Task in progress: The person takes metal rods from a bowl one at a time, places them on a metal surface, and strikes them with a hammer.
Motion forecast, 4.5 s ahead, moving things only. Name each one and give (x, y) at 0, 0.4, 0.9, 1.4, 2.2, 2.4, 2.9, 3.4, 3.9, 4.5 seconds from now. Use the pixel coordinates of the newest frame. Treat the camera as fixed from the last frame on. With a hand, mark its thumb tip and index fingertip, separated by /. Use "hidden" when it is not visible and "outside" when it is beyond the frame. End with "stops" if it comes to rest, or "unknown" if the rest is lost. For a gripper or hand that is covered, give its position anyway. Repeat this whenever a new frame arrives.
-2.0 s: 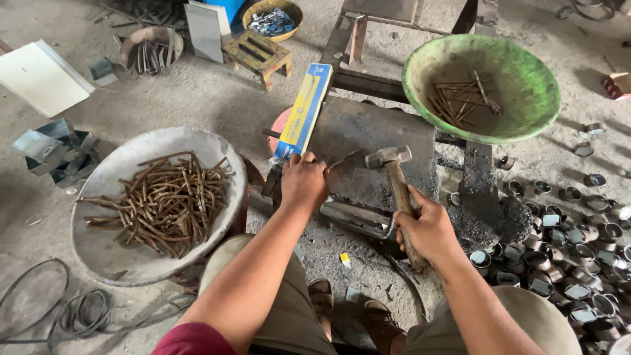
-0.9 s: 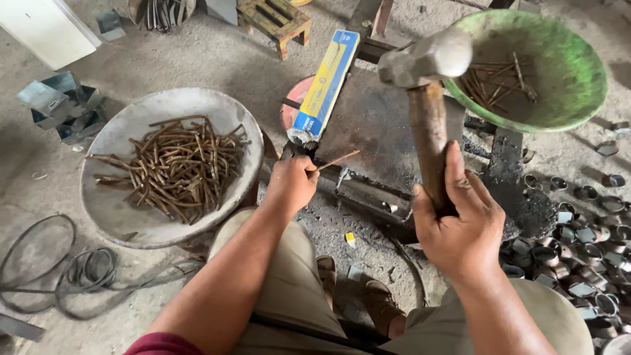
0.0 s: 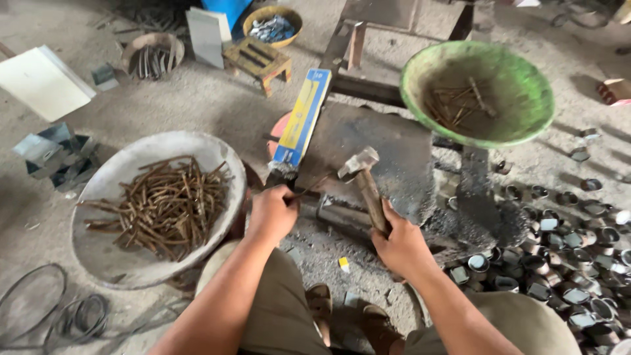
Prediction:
wooden-handled hammer: (371, 195) (384, 202) (390, 198) (391, 201) (384, 196) (385, 197) (381, 144) (361, 156) (347, 170) (350, 172)
rusty metal rod: (310, 187) (449, 84) hidden hidden hidden hidden hidden hidden hidden hidden
rusty metal rod: hidden hidden hidden hidden (308, 173) (314, 176) (319, 171) (322, 172) (320, 173) (317, 175)
left hand: (297, 198)/(296, 195) (429, 138)/(414, 103) (217, 203)/(213, 199) (203, 182)/(212, 172) (299, 192)/(294, 191) (302, 192)/(302, 192) (306, 190)/(303, 194) (309, 193)/(307, 195) (306, 193)/(305, 195) (302, 196)/(300, 198)
right hand: (375, 229)/(385, 194) (379, 233)/(394, 199) (385, 231)/(404, 196) (386, 231)/(407, 195) (388, 223)/(392, 197) (387, 217)/(386, 197) (381, 208)/(402, 164) (368, 212)/(378, 191) (361, 214)/(371, 174) (366, 217)/(380, 173)

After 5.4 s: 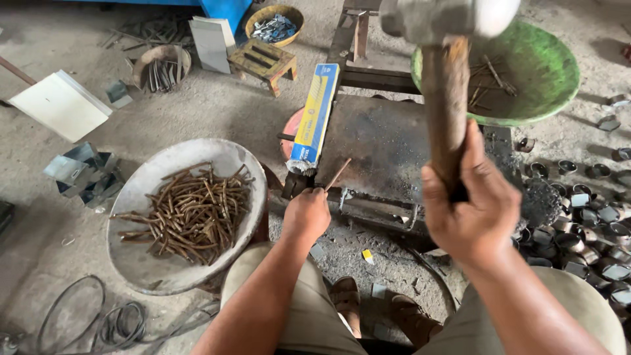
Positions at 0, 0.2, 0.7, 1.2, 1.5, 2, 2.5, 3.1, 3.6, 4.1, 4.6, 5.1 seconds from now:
wooden-handled hammer: (446, 84) (375, 175) (377, 167) (415, 120) (349, 185) (409, 187) (408, 187) (398, 193) (401, 187) (401, 187) (401, 187) (386, 173)
rusty metal rod: (336, 177) (336, 178) (335, 176) (337, 174) (332, 174) (340, 148) hidden hidden hidden hidden hidden hidden
rusty metal rod: hidden hidden hidden hidden hidden hidden hidden hidden (260, 187) (370, 211) (342, 174) (338, 170)
left hand: (324, 196)/(320, 200) (322, 196)/(320, 199) (320, 197)/(317, 200) (322, 188)/(318, 190) (323, 187)/(318, 194) (338, 161)/(338, 168) (346, 170)/(341, 158) (222, 190)/(213, 180) (262, 170)/(261, 164) (372, 219)/(370, 209) (327, 194)/(330, 191) (327, 185)/(326, 188)
right hand: (425, 177)/(459, 133) (390, 205)/(394, 167) (390, 211)/(395, 176) (430, 204)/(458, 155) (378, 219)/(380, 182) (401, 216)/(401, 201) (400, 232)/(414, 201) (399, 226)/(420, 191) (411, 198)/(421, 176) (388, 203)/(387, 183) (401, 209)/(427, 169) (395, 185)/(402, 178)

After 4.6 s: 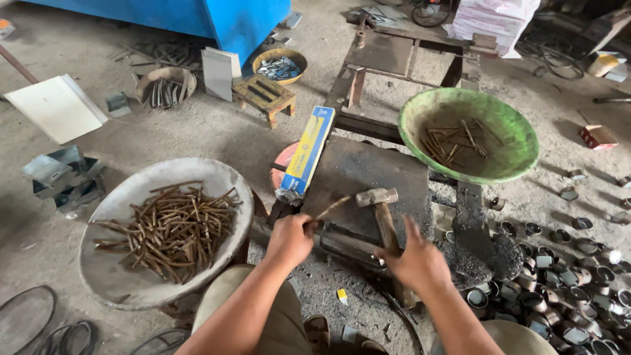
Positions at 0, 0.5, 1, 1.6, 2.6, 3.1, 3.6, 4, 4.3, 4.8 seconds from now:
wooden-handled hammer: (387, 232) (374, 213) (355, 196) (357, 173) (365, 191) (352, 215) (374, 237) (382, 225) (384, 224) (384, 230)
left hand: (314, 226)/(317, 224) (315, 217)/(313, 221) (316, 218)/(313, 222) (316, 220)/(313, 223) (313, 219)/(311, 220) (316, 221)/(315, 223) (394, 168)/(390, 167) (230, 201)/(234, 194) (180, 222)/(191, 215) (215, 181)/(212, 162)
right hand: (383, 249)/(409, 214) (379, 225)/(386, 219) (378, 221)/(383, 208) (382, 206)/(400, 170) (375, 233)/(384, 199) (365, 253)/(369, 217) (368, 260)/(385, 231) (386, 262)/(407, 230) (385, 261)/(406, 232) (379, 258)/(401, 230)

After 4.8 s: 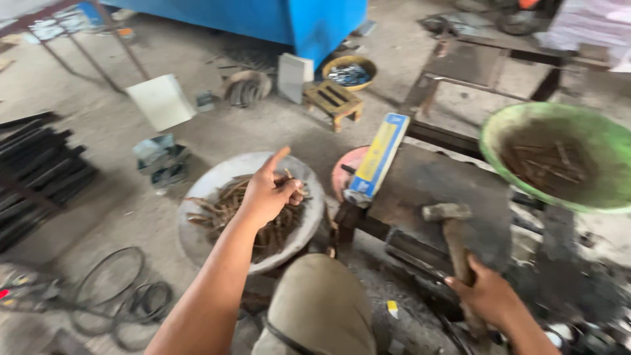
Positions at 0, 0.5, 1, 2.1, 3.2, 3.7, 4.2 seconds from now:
wooden-handled hammer: (458, 251) (464, 252) (464, 252) (456, 237) outside outside (543, 164)
rusty metal rod: (294, 183) (414, 246) (447, 262) (392, 216) (398, 215) stops
left hand: (297, 182)/(297, 164) (412, 223)/(411, 223) (435, 271)/(436, 261) (382, 228)/(378, 235) (386, 232)/(383, 238) stops
right hand: (449, 280)/(475, 254) (460, 269)/(478, 239) (462, 253)/(471, 230) (455, 271)/(466, 242) (473, 258)/(490, 248) (552, 241)/(564, 232) (516, 249)/(525, 247)

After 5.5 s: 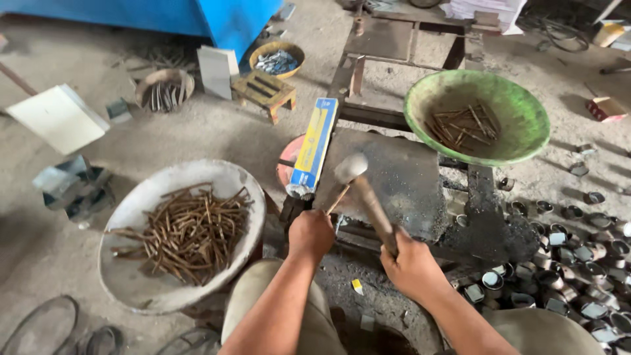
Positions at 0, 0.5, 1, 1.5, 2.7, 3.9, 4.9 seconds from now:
wooden-handled hammer: (371, 200) (411, 216) (408, 216) (408, 221) (398, 217) (398, 217) (417, 171)
rusty metal rod: (337, 200) (331, 188) hidden hidden hidden hidden hidden
rusty metal rod: hidden hidden hidden hidden (235, 213) (361, 200) (330, 199)
left hand: (325, 217)/(321, 225) (327, 203)/(332, 211) (383, 150)/(377, 144) (196, 220)/(189, 220) (243, 218)/(233, 213) (341, 235)/(348, 233) (324, 219)/(320, 225)
right hand: (384, 250)/(391, 233) (397, 243)/(410, 215) (397, 260)/(414, 223) (396, 248)/(419, 213) (400, 244)/(419, 211) (393, 236)/(394, 230) (409, 227)/(418, 214)

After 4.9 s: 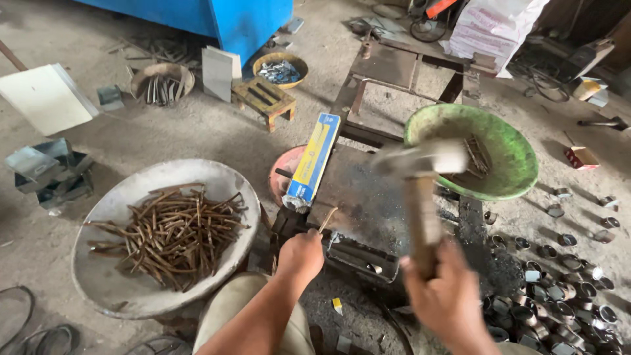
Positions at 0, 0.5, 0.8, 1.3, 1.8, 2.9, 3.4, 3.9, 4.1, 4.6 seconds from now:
wooden-handled hammer: (422, 205) (362, 226) (573, 193) (400, 193) (358, 227) (550, 155) (380, 223) (399, 250) (397, 254) (399, 246)
rusty metal rod: (326, 220) (328, 224) (328, 221) (329, 221) (324, 224) (330, 221) (331, 226) (339, 227) (348, 232) (381, 248)
left hand: (318, 240)/(314, 245) (321, 239)/(316, 245) (320, 239)/(315, 244) (318, 241)/(314, 246) (312, 244)/(311, 246) (318, 241)/(313, 242) (319, 245)/(315, 244) (326, 243)/(330, 246) (335, 254)/(337, 253) (356, 265)/(350, 246)
right hand: (409, 260)/(419, 248) (377, 266)/(390, 248) (481, 208)/(490, 202) (401, 253)/(415, 248) (377, 267)/(389, 247) (437, 230)/(442, 226) (385, 274)/(396, 256) (397, 287)/(402, 294) (397, 277)/(413, 264) (389, 269)/(393, 241)

